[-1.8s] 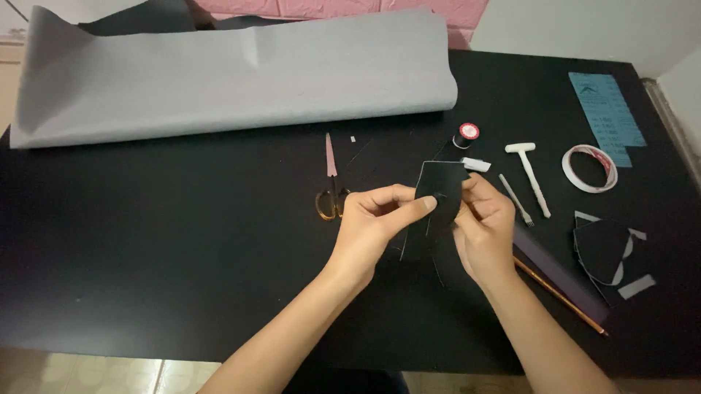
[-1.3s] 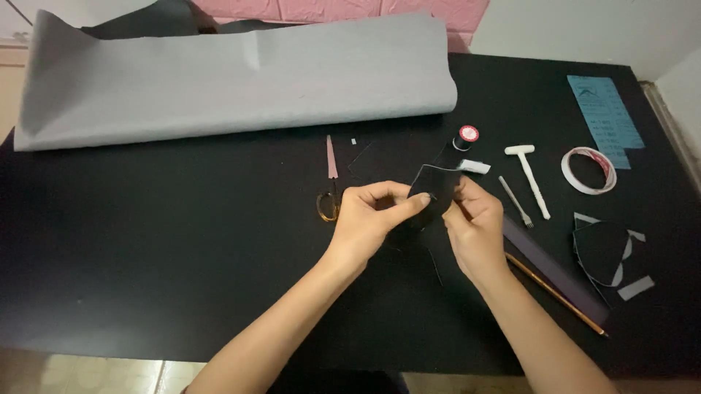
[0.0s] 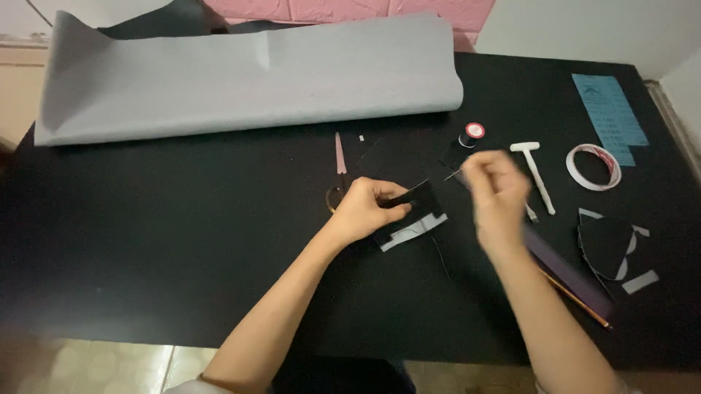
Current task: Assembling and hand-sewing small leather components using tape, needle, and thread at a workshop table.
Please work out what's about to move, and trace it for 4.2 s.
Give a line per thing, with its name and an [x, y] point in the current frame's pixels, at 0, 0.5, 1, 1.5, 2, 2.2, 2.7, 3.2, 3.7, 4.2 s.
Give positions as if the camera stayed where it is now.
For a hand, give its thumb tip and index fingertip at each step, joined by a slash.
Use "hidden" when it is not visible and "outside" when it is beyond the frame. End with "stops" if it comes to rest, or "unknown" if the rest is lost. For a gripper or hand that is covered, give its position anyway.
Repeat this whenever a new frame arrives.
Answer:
black leather piece with grey edge: [414, 214] [397, 176] [353, 143] [342, 140] [418, 178] [408, 173] [360, 147] [342, 144] [395, 166] [402, 162]
sewing needle with black thread: [453, 174] [462, 167] hidden hidden hidden hidden hidden [401, 254] hidden hidden
left hand: [414, 208]/[419, 194] [386, 174]/[389, 164] [338, 144]/[342, 132] [335, 138]/[333, 138] [410, 182]/[410, 176] [398, 173]/[399, 167] [352, 144]/[352, 140] [331, 140]/[332, 137] [377, 163]/[376, 178] [395, 180]/[373, 161]
right hand: [464, 166]/[461, 169] [486, 152]/[484, 156] [523, 141]/[519, 146] [547, 141]/[544, 143] [413, 196]/[413, 194] [405, 204]/[403, 202] [391, 259]/[382, 261] [422, 250]/[410, 256] [520, 177]/[491, 154] [464, 182]/[458, 179]

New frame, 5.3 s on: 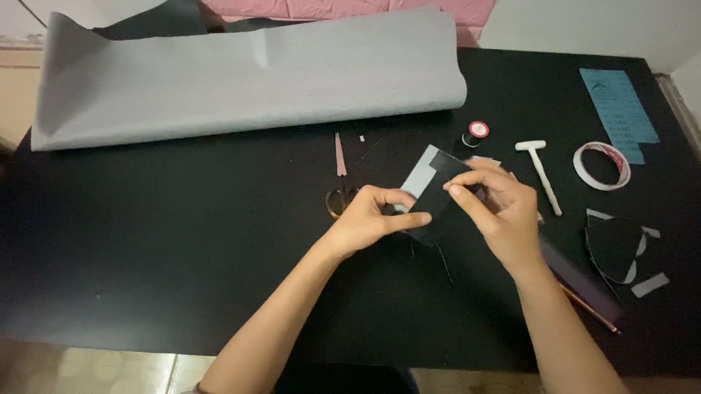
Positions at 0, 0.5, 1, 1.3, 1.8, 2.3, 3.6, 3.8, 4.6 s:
black leather piece with grey edge: [435, 192] [410, 157] [418, 159] [418, 161] [422, 168] [415, 170] [407, 188] [408, 188] [402, 183]
sewing needle with black thread: hidden [442, 190] [437, 197] [436, 196] [431, 196] [426, 195] [425, 209] [424, 210] [423, 201]
left hand: [425, 218]/[422, 214] [411, 197]/[410, 190] [420, 202]/[419, 196] [421, 206]/[420, 197] [422, 204]/[421, 198] [412, 200]/[415, 193] [411, 216]/[411, 203] [411, 216]/[411, 204] [408, 210]/[404, 205]
right hand: [449, 184]/[449, 185] [446, 202]/[447, 194] [445, 209]/[444, 201] [449, 207]/[444, 201] [445, 205]/[438, 201] [438, 204]/[432, 201] [434, 205]/[431, 213] [432, 205]/[432, 213] [435, 204]/[431, 203]

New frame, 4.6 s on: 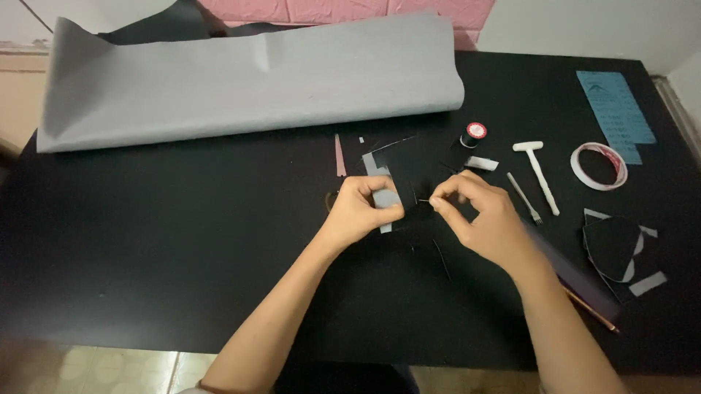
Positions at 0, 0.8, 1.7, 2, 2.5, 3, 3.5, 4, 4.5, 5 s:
black leather piece with grey edge: [402, 183] [404, 187] [424, 177] [458, 158] [441, 166] [440, 170] [452, 158] [443, 163] [446, 159] [430, 168]
sewing needle with black thread: [423, 200] [429, 203] [401, 176] [391, 167] [346, 137] [310, 126] hidden hidden hidden hidden
left hand: [408, 210]/[404, 204] [414, 207]/[410, 201] [406, 199]/[403, 194] [386, 176]/[382, 171] [328, 134]/[335, 138] [309, 128]/[311, 134] [315, 139]/[319, 137] [373, 170]/[377, 169] [304, 129]/[304, 133] [381, 168]/[393, 157]
right hand: [434, 203]/[431, 202] [448, 180]/[443, 177] [441, 189]/[447, 207] [478, 170]/[480, 182] [462, 176]/[464, 191] [459, 174]/[461, 187] [471, 164]/[473, 175] [461, 170]/[465, 178] [464, 166]/[468, 177] [455, 172]/[454, 174]

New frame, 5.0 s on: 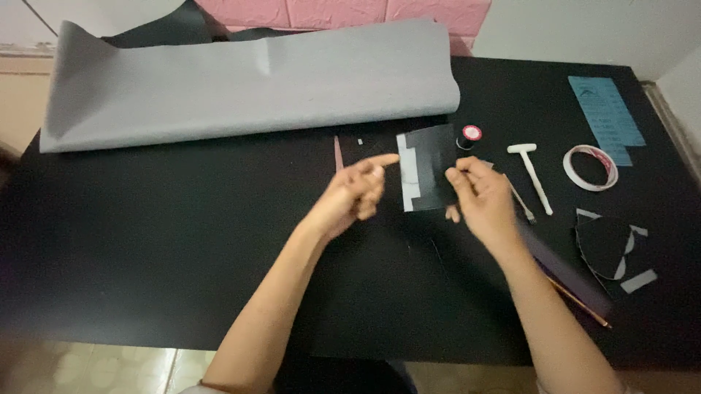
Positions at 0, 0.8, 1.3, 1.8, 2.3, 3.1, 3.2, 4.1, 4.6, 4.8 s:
black leather piece with grey edge: [427, 169] [401, 172] [389, 170] [398, 171] [397, 172] [432, 159] [435, 156] [443, 154] [468, 140] [469, 140]
left hand: [380, 168]/[391, 158] [393, 179]/[392, 191] [381, 171]/[380, 180] [393, 184]/[385, 195] [384, 179]/[379, 196] [403, 195]/[400, 209] [396, 185]/[394, 204] [396, 184]/[395, 205] [373, 173]/[371, 188] [371, 176]/[370, 189]
right hand: [452, 172]/[450, 174] [427, 185]/[439, 154] [426, 187]/[424, 176] [431, 183]/[431, 186] [417, 192]/[422, 200] [456, 169]/[455, 171] [460, 169]/[459, 169] [468, 168]/[465, 168] [491, 158]/[487, 158] [490, 155]/[487, 155]

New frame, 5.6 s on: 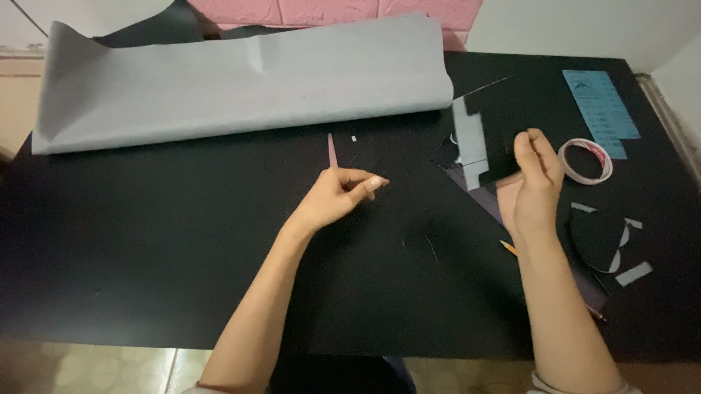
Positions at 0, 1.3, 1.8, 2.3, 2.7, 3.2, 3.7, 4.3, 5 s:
black leather piece with grey edge: [490, 134] [350, 152] [324, 141] [336, 144] [359, 154] [382, 156] [392, 170] [398, 177] [399, 177]
sewing needle with black thread: hidden [348, 271] [364, 243] [385, 206] hidden hidden hidden hidden hidden
left hand: [378, 182]/[384, 185] [345, 152]/[341, 149] [319, 134]/[319, 141] [327, 140]/[328, 137] [348, 148]/[344, 146] [369, 157]/[366, 148] [383, 175]/[386, 162] [383, 170]/[390, 157] [392, 172]/[400, 166]
right hand: [515, 134]/[509, 134] [357, 264]/[352, 262] [343, 264]/[328, 265] [424, 205]/[401, 205] [599, 78]/[589, 58] [409, 150]/[407, 143] [421, 158]/[417, 153] [411, 172]/[406, 167] [415, 175]/[408, 173]

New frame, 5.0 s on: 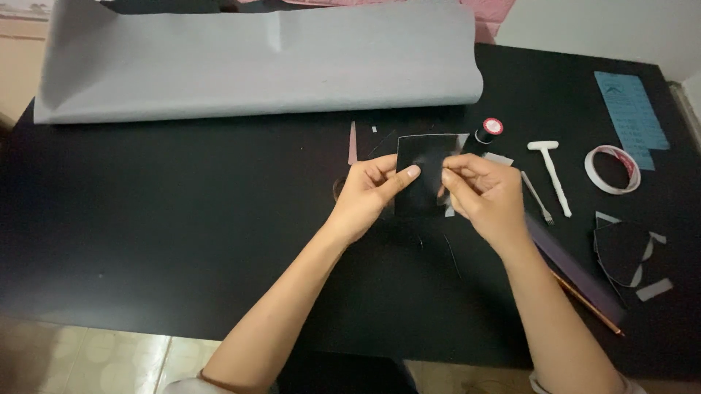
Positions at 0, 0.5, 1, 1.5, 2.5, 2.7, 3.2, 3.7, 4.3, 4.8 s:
left hand: [420, 170]/[429, 163] [419, 166]/[430, 166] [408, 172]/[417, 171] [408, 173]/[416, 174] [424, 177]/[430, 175] [418, 179]/[425, 179] [424, 176]/[433, 175] [418, 178]/[426, 178] [413, 182]/[419, 185] [417, 182]/[424, 180]
right hand: [443, 174]/[435, 171] [442, 174]/[435, 175] [443, 171]/[436, 176] [445, 170]/[433, 177] [453, 170]/[437, 182] [450, 170]/[436, 184] [450, 175]/[435, 180] [453, 174]/[441, 182] [453, 170]/[440, 187] [451, 170]/[438, 187]

